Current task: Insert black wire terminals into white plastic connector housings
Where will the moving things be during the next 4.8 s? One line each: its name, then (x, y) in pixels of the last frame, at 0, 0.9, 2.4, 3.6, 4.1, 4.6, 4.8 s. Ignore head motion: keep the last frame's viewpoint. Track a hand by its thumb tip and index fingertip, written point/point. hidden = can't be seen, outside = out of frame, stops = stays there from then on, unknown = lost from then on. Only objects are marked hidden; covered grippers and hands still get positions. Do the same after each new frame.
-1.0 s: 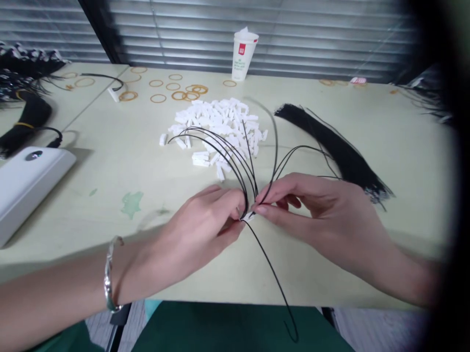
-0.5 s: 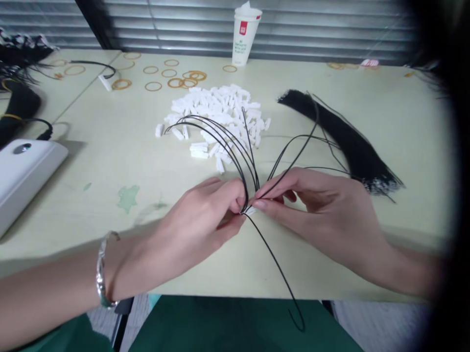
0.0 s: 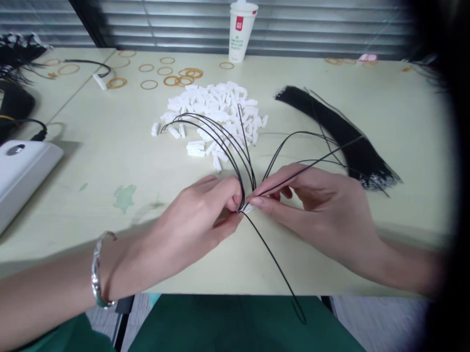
thin black wire: (323, 158) (349, 242) (294, 295) (290, 296) (289, 295) (279, 269) (281, 267)
thin black wire: hidden hidden hidden (355, 128) (374, 138) hidden (383, 241)
right hand: (256, 211)/(256, 196) (267, 213)/(258, 214) unknown

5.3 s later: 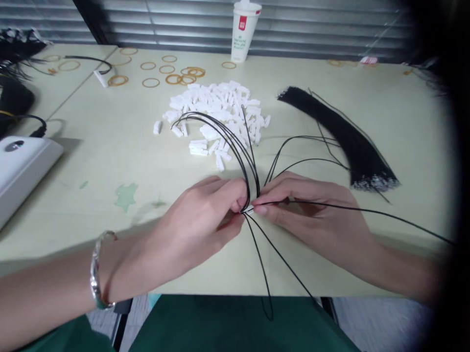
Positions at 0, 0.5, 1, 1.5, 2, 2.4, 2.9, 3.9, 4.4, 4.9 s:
white connector housing with black wires: (248, 209) (248, 211) (248, 209) (246, 209) (245, 210) (244, 209) (258, 204) (191, 155) hidden hidden
thin black wire: (283, 259) (285, 260) (283, 259) (283, 264) (282, 269) (283, 268) (281, 272) hidden hidden hidden
thin black wire: (360, 209) (356, 201) (360, 205) (360, 216) (350, 227) (354, 236) (393, 262) hidden hidden hidden
left hand: (236, 211)/(240, 213) (236, 212)/(241, 212) (236, 214)/(239, 212) (232, 217)/(239, 208) (230, 216)/(242, 205) (231, 216)/(243, 204) (241, 213)/(262, 214) (189, 137)/(206, 151) (197, 134)/(203, 124) (209, 167)/(231, 157)
right hand: (260, 213)/(259, 209) (259, 212)/(255, 210) (258, 207)/(255, 212) (259, 207)/(262, 215) (254, 210)/(257, 216) (254, 214)/(251, 213) (245, 242)/(241, 164) (415, 81)/(340, 120) unknown

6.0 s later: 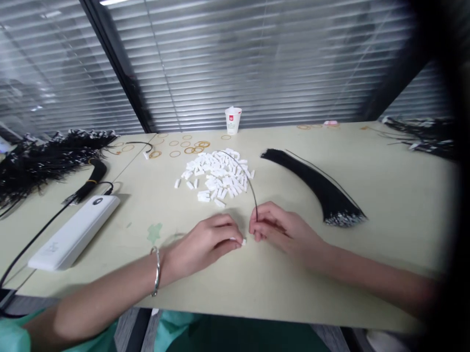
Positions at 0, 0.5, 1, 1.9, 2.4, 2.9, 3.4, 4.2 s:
thin black wire: (250, 180) (229, 185) (262, 184) (269, 189) (263, 186) (262, 183) (260, 182) (255, 187)
right hand: (254, 225)/(253, 226) (254, 230)/(254, 229) (254, 239)/(254, 239) (252, 241)/(255, 240) (253, 242)/(258, 243) (254, 236)/(256, 242) (255, 236)/(257, 242) (256, 243)/(260, 248)

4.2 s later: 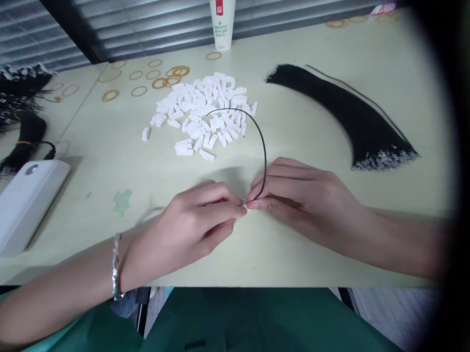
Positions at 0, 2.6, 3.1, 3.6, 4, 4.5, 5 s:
thin black wire: (256, 123) (268, 134) (271, 130) (274, 133) (275, 135) (273, 136) (282, 139)
thin black wire: hidden hidden (258, 119) (256, 130) (247, 132) (185, 124) (185, 153)

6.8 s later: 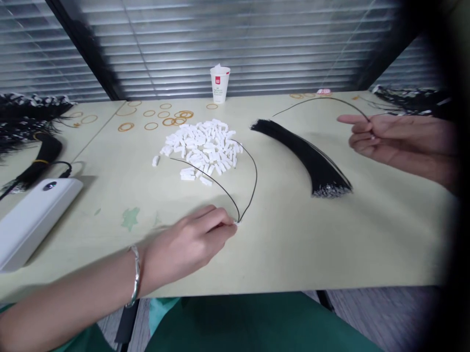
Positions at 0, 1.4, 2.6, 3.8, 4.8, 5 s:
thin black wire: (211, 178) (210, 169) (223, 164) (215, 165) stops
thin black wire: (323, 98) (201, 163) (224, 172) (226, 172) stops
thin black wire: hidden hidden hidden (321, 150) (332, 124) (322, 137)
left hand: (217, 234)/(237, 234) (227, 233)/(236, 235) stops
right hand: (364, 129)/(344, 124) (237, 206)/(235, 214) (240, 213)/(243, 218) (359, 167)/(360, 168) (372, 143)/(368, 147) (361, 147)/(345, 141)

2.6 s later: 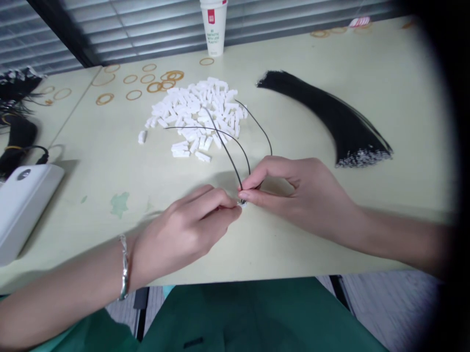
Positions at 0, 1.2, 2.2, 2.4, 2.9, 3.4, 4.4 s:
thin black wire: (269, 144) (261, 137) (261, 136) (261, 138) (262, 137) (256, 139) (257, 141)
thin black wire: (220, 132) (210, 134) (206, 131) (209, 134) (209, 133) (216, 139) (213, 136)
thin black wire: (222, 143) (227, 142) (230, 141) (230, 140) (232, 138) (236, 144) (236, 143)
thin black wire: hidden (353, 103) (372, 63) (355, 85) (342, 86) (217, 113) (355, 212)
right hand: (244, 193)/(248, 198) (410, 120)/(408, 122) (433, 84)/(422, 92) (417, 90)/(391, 86) (255, 197)/(254, 193) (257, 202)/(256, 197) (259, 203)/(255, 197)

